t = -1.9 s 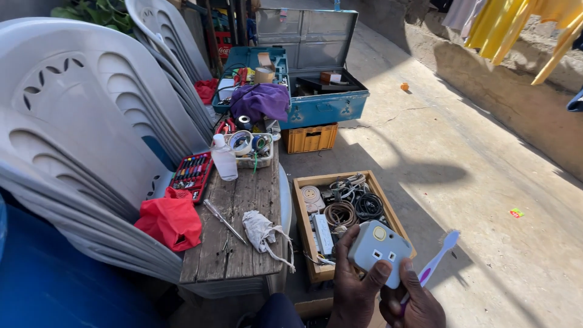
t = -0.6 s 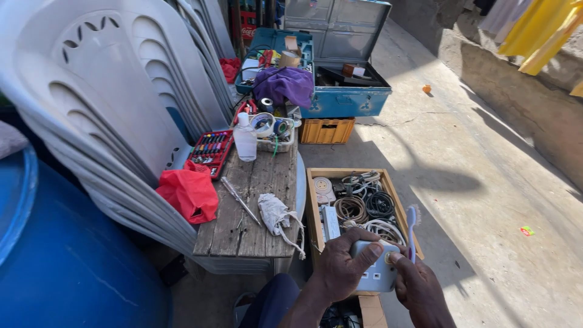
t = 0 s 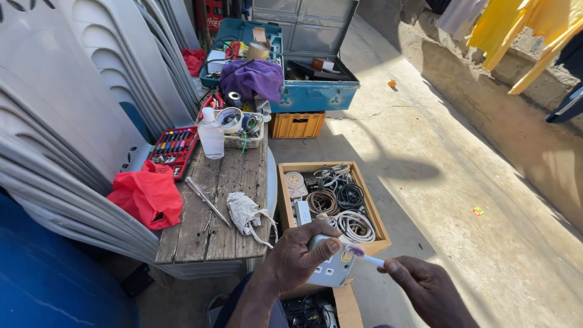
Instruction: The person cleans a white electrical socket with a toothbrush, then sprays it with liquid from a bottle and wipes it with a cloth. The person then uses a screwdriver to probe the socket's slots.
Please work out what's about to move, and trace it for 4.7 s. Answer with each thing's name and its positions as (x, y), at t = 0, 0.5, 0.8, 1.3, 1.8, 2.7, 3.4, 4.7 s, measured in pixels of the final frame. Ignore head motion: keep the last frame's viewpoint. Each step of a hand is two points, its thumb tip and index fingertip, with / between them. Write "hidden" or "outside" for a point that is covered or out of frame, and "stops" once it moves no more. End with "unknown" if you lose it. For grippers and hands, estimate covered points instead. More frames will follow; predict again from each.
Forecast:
pale grey-white electrical socket: (332, 262) (334, 284) (339, 289) (342, 271) (339, 261) (356, 281) (361, 277) (357, 271)
white and purple toothbrush: (380, 263) (390, 280) (409, 285) (422, 251) (410, 254) (392, 268) (398, 255) (397, 270)
left hand: (336, 241)/(339, 239) (350, 259)/(349, 265) (355, 264)/(354, 270) (346, 246)/(350, 248) (340, 236)/(346, 241) (359, 253)/(364, 258) (360, 251)/(367, 252) (351, 242)/(361, 247)
right hand: (388, 263)/(379, 271) (395, 279)/(383, 271) (411, 284)/(397, 280) (420, 260)/(411, 252) (411, 266)/(401, 264) (383, 265)/(364, 254) (380, 267)/(366, 247) (407, 272)/(381, 267)

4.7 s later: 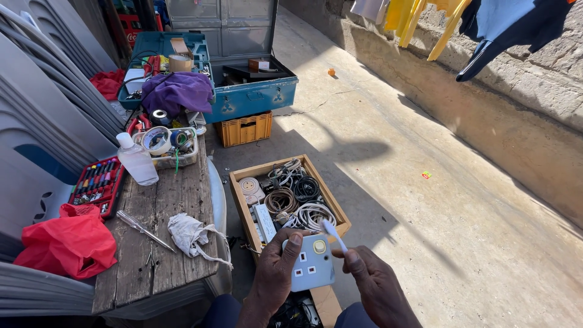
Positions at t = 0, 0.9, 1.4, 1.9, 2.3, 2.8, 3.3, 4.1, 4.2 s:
pale grey-white electrical socket: (309, 262) (307, 253) (309, 257) (279, 247) (274, 237) (146, 228) (128, 249) (233, 241) (274, 246)
white and purple toothbrush: (345, 251) (334, 261) (331, 266) (329, 234) (319, 216) (199, 170) (150, 139) (343, 210) (365, 225)
clear plastic bottle with white cap: (138, 160) (138, 160) (138, 160) (138, 160) (138, 160) (138, 160) (138, 159) (318, 230) (342, 248)
left hand: (297, 236)/(310, 238) (293, 234)/(301, 227) (290, 231)/(299, 227) (269, 228)/(276, 218) (254, 219)/(266, 214) (110, 214)/(135, 208) (88, 238)/(115, 228) (213, 214)/(228, 219) (254, 214)/(269, 222)
right hand: (352, 251)/(332, 252) (337, 264)/(337, 285) (338, 260)/(335, 281) (329, 244)/(326, 270) (312, 224)/(307, 242) (176, 189)/(183, 191) (134, 168)/(147, 144) (327, 221)/(312, 223) (344, 235)/(329, 241)

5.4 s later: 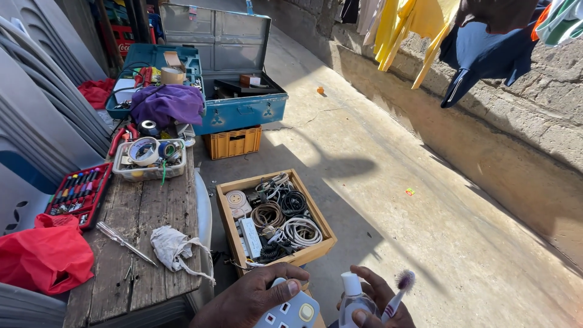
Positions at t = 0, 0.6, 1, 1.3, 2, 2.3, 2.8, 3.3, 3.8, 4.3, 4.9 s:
pale grey-white electrical socket: (288, 313) (289, 292) (296, 295) (291, 292) (286, 290) (287, 291) (286, 290) (282, 283) (210, 256) (180, 260) (184, 265)
white and purple toothbrush: (394, 305) (364, 268) (327, 254) (326, 250) (334, 244) (328, 246) (326, 245) (341, 232) (225, 157) (149, 161) (147, 157)
clear plastic bottle with white cap: (357, 311) (367, 293) (367, 289) (368, 282) (365, 280) (364, 281) (362, 279) (359, 272) (211, 192) (147, 190) (146, 188)
left hand: (297, 278)/(310, 278) (289, 252)/(293, 267) (294, 252)/(301, 267) (293, 250)/(296, 270) (285, 247)/(289, 267) (287, 249)/(294, 265) (284, 248)/(291, 264) (278, 241)/(284, 257) (187, 218)/(195, 220) (160, 232)/(178, 243) (169, 234)/(183, 246)
right hand: (353, 307)/(352, 268) (344, 299)/(328, 257) (320, 297)/(307, 274) (320, 291)/(304, 265) (324, 279)/(310, 269) (320, 282)/(310, 275) (318, 283)/(310, 274) (326, 270)/(312, 261) (201, 185)/(214, 182) (135, 192)/(147, 175) (139, 179)/(137, 163)

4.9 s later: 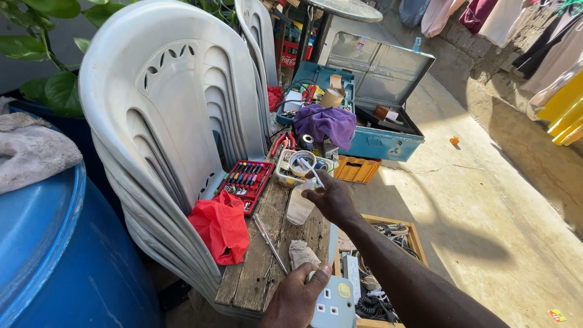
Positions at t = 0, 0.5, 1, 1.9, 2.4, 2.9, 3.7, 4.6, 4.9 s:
pale grey-white electrical socket: (332, 303) (327, 299) (324, 298) (286, 276) (354, 313) outside outside outside outside
white and purple toothbrush: (316, 177) (316, 185) (349, 187) (307, 263) outside outside outside outside outside
dirty white cloth with strings: (303, 255) (303, 255) (303, 255) (299, 253) outside outside outside outside outside
left hand: (329, 266)/(331, 281) (321, 262)/(323, 277) (321, 262)/(320, 281) (279, 239)/(284, 248) (353, 273)/(355, 285) outside outside outside outside
right hand: (303, 193)/(306, 178) (305, 201)/(319, 165) (332, 194)/(346, 175) (298, 269)/(303, 259) outside outside outside outside outside

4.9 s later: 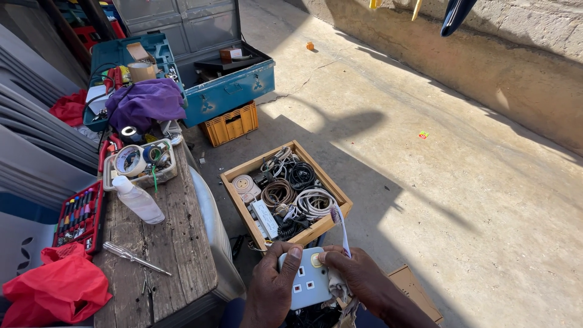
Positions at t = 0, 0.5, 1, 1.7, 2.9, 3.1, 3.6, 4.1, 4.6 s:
pale grey-white electrical socket: (306, 278) (311, 280) (308, 279) (306, 280) (306, 276) (309, 276) (315, 275) (318, 279) (316, 262)
white and purple toothbrush: (345, 237) (340, 246) (341, 241) (344, 239) (364, 237) (352, 240) (346, 248) (358, 261) (326, 280)
dirty white cloth with strings: (339, 288) (345, 305) (339, 297) (338, 290) (347, 280) (336, 271) (325, 264) (334, 263) (311, 278)
left hand: (296, 248)/(300, 257) (301, 250)/(304, 260) (300, 250)/(303, 260) (298, 252)/(303, 259) (292, 249)/(302, 252) (291, 247)/(307, 250) (298, 250)/(309, 251) (301, 250)/(309, 250) (293, 248)/(307, 243)
right hand: (320, 253)/(313, 266) (324, 252)/(323, 275) (322, 263)/(311, 264) (321, 257)/(309, 260) (343, 254)/(330, 251) (345, 265)/(331, 255) (318, 266)/(320, 258) (323, 263)/(326, 250) (316, 270)/(315, 262)

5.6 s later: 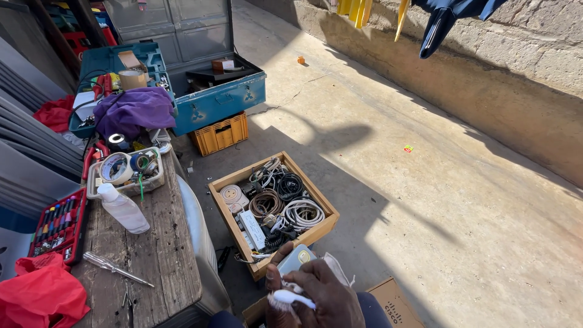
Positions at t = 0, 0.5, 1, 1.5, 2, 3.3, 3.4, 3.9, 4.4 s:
pale grey-white electrical socket: (297, 270) (301, 281) (305, 282) (292, 270) (299, 265) (290, 278) (294, 274) (283, 276) (273, 280)
white and purple toothbrush: (300, 299) (330, 294) (329, 254) (312, 262) (301, 294) (350, 265) (349, 256) (359, 284) (331, 298)
dirty white cloth with strings: (291, 290) (318, 288) (314, 257) (305, 253) (295, 275) (325, 273) (326, 266) (330, 288) (312, 299)
left hand: (268, 268)/(288, 242) (271, 269)/(288, 245) (275, 268)/(295, 242) (258, 268)/(285, 241) (272, 271)/(300, 247) (260, 252)/(296, 243) (267, 249)/(288, 240) (251, 250)/(277, 238) (242, 256)/(268, 247)
right hand: (289, 288)/(288, 271) (315, 273)/(312, 267) (312, 259)/(311, 245) (309, 270)/(305, 247) (288, 286)/(290, 265) (314, 272)/(313, 266) (316, 262)/(314, 256) (322, 287)/(321, 283) (305, 294)/(306, 288)

